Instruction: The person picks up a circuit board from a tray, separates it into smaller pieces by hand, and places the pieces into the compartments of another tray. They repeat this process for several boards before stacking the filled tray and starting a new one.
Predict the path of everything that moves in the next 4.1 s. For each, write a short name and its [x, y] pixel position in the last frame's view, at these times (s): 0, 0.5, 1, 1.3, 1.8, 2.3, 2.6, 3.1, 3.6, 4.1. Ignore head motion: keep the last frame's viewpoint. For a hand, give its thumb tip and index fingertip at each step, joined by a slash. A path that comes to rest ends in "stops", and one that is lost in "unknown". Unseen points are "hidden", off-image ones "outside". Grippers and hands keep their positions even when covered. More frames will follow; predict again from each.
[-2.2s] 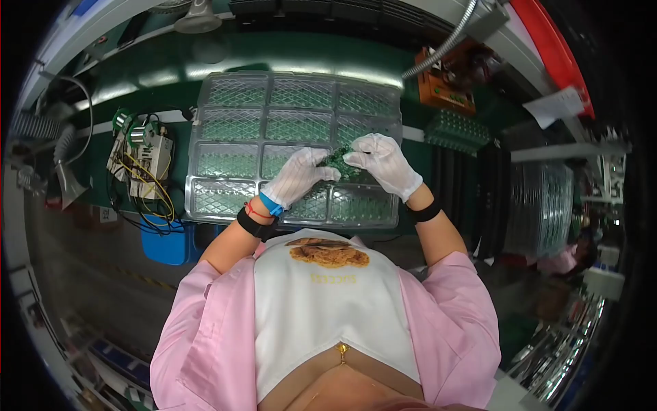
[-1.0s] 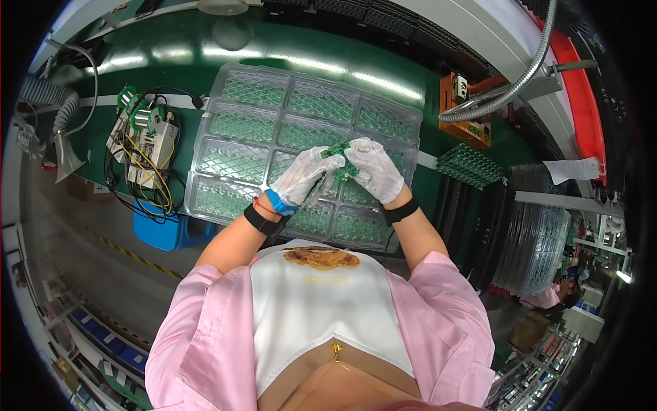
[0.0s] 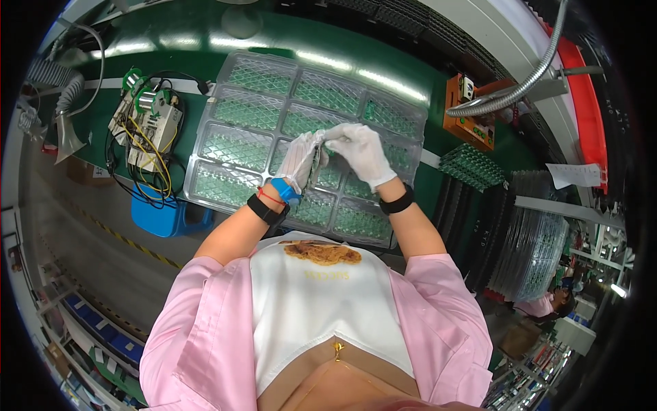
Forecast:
green circuit board strip: [316, 162] [318, 160] [298, 166] [319, 157] [328, 172] [323, 165] [328, 162] [335, 179] [320, 160] [336, 165]
small green circuit board: hidden [350, 118] [376, 112] hidden hidden hidden hidden hidden hidden hidden
left hand: [322, 131]/[322, 154] [316, 124]/[318, 123] [287, 124]/[297, 127] [310, 119]/[309, 114] [330, 163]/[327, 156] [321, 159]/[324, 146] [322, 160]/[323, 132] [337, 174]/[332, 163] [320, 146]/[317, 147] [334, 156]/[324, 152]
right hand: [326, 147]/[331, 136] [349, 123]/[356, 115] [378, 110]/[389, 110] [321, 161]/[327, 142] [347, 168]/[345, 148] [392, 109]/[393, 112] [391, 110]/[399, 112] [344, 163]/[344, 153] [397, 113]/[405, 114] [345, 152]/[346, 145]

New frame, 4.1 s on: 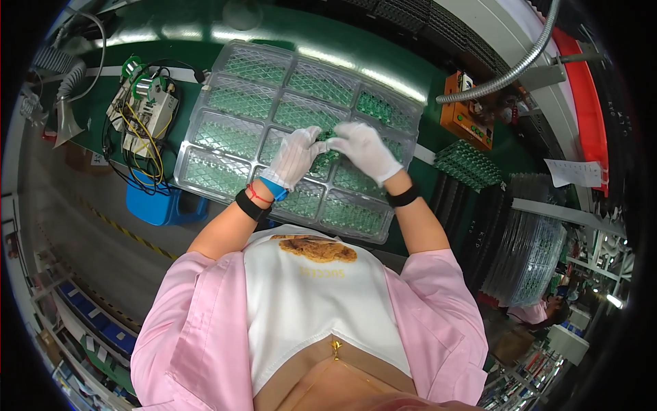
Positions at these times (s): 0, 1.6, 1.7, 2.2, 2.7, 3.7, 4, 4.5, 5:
green circuit board strip: [324, 154] [317, 147] [320, 152] [328, 160] [278, 115] hidden hidden hidden hidden
green circuit board panel: hidden hidden hidden hidden [473, 163] [470, 164] [471, 166] [362, 197] [233, 171]
left hand: [323, 145]/[313, 140] [318, 151]/[319, 142] [317, 149]/[317, 141] [328, 150]/[324, 138] [291, 97]/[289, 96] [292, 73]/[287, 64] [296, 76]/[292, 71] [340, 209]/[351, 173] [227, 153]/[252, 140]
right hand: [334, 140]/[335, 134] [407, 107]/[404, 110] [404, 114]/[410, 112] [336, 158]/[334, 147] [412, 111]/[410, 109] [468, 171]/[473, 160] [472, 185]/[474, 181] [386, 207]/[394, 187] [274, 167]/[272, 139]

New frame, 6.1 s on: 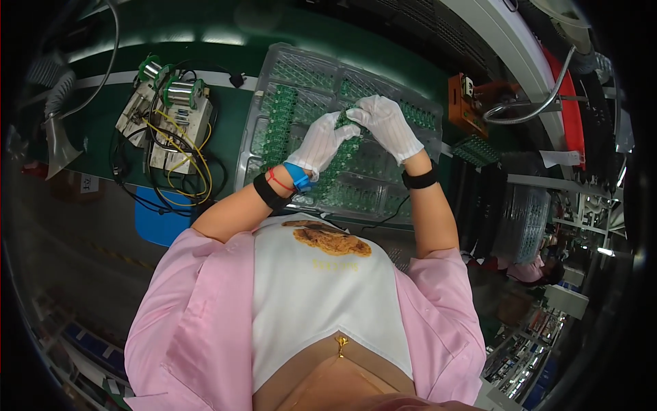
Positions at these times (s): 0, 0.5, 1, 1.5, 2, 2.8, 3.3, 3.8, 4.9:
green circuit board panel: [339, 159] [341, 146] [335, 155] [344, 146] [341, 145] [345, 142] [343, 145] [345, 147] [346, 125]
small green circuit board: hidden [357, 112] [353, 90] [348, 88] [348, 88] hidden hidden hidden hidden
left hand: [356, 129]/[348, 122] [357, 131]/[346, 118] [344, 133]/[336, 120] [348, 129]/[342, 126] [344, 134]/[339, 118] [351, 128]/[346, 116] [351, 132]/[344, 113] [361, 131]/[353, 127] [348, 99]/[344, 109]
right hand: [359, 114]/[358, 102] [358, 94]/[353, 105] [355, 90]/[363, 88] [346, 117]/[349, 107] [364, 90]/[370, 89] [374, 88]/[372, 92] [352, 122]/[355, 112] [375, 101]/[378, 109] [371, 94]/[381, 89]

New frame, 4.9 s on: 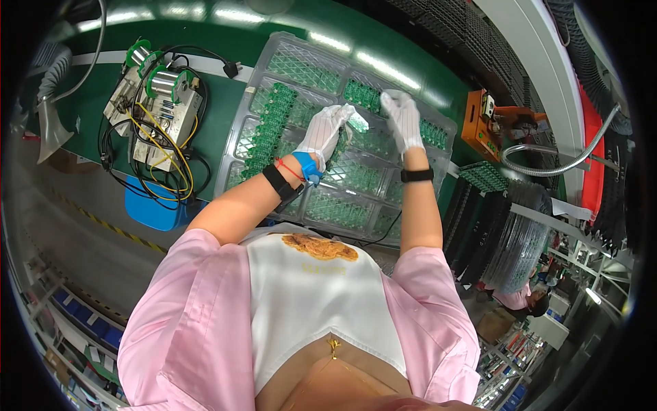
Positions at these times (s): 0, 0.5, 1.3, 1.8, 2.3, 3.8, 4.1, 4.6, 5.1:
green circuit board panel: [344, 139] [346, 143] [350, 150] [358, 120] [344, 145] hidden hidden hidden hidden
small green circuit board: hidden hidden hidden hidden hidden hidden [282, 124] [280, 106] [229, 84]
left hand: [351, 107]/[346, 117] [338, 97]/[336, 104] [338, 151]/[354, 151] [339, 113]/[341, 121] [351, 145]/[343, 135] [274, 142]/[272, 127] [282, 140]/[273, 104] [284, 125]/[288, 110] [222, 87]/[227, 80]
right hand: [382, 102]/[394, 97] [400, 103]/[406, 101] [377, 135]/[375, 126] [362, 110]/[370, 114] [354, 142]/[361, 147] [307, 55]/[315, 44] [290, 127]/[294, 113] [301, 121]/[307, 114] [293, 53]/[301, 53]

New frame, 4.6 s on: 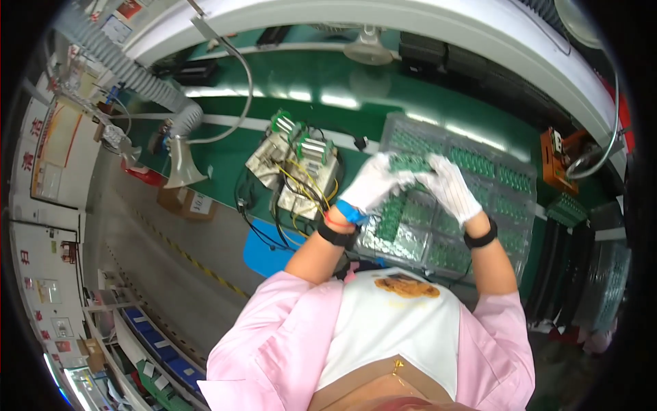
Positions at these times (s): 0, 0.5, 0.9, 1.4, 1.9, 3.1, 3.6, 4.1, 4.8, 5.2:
green circuit board strip: [393, 208] [393, 208] [393, 208] [393, 208] [393, 208] [407, 151] [432, 199] [399, 186] [409, 187] [408, 184]
small green circuit board: [407, 164] [364, 152] [365, 154] [371, 164] [382, 141] hidden hidden hidden hidden hidden
left hand: [412, 177]/[412, 168] [360, 154]/[362, 149] [364, 151]/[359, 144] [370, 150]/[370, 146] [382, 139]/[379, 138] [370, 146]/[357, 141] [429, 198]/[429, 188] [403, 166]/[396, 152] [409, 172]/[414, 163] [411, 171]/[407, 160]
right hand: [422, 174]/[425, 168] [396, 129]/[402, 129] [386, 133]/[395, 129] [405, 132]/[405, 134] [387, 138]/[391, 138] [435, 164]/[440, 160] [441, 183]/[447, 175] [416, 134]/[426, 132] [427, 137]/[431, 145] [417, 138]/[428, 141]

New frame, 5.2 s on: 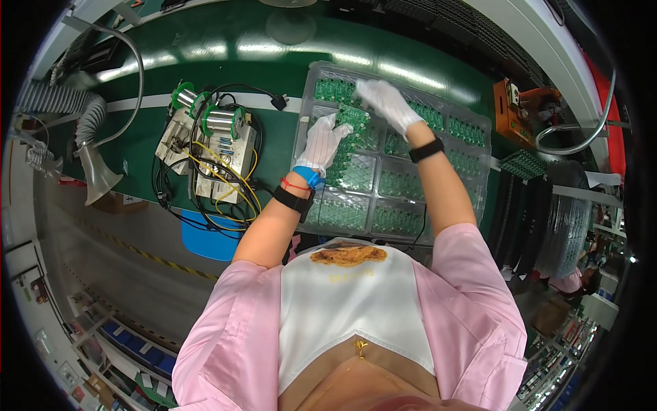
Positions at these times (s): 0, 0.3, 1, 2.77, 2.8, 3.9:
green circuit board strip: [346, 142] [353, 154] [352, 146] [325, 141] [325, 141] [317, 146]
left hand: [349, 131]/[344, 118] [359, 144]/[357, 130] [354, 130]/[335, 116] [323, 136]/[316, 123] [324, 138]/[317, 125] [316, 141]/[314, 129]
right hand: [356, 92]/[370, 95] [372, 102]/[372, 112] [370, 99]/[373, 83] [333, 119]/[346, 108] [330, 124]/[342, 114] [317, 132]/[322, 121]

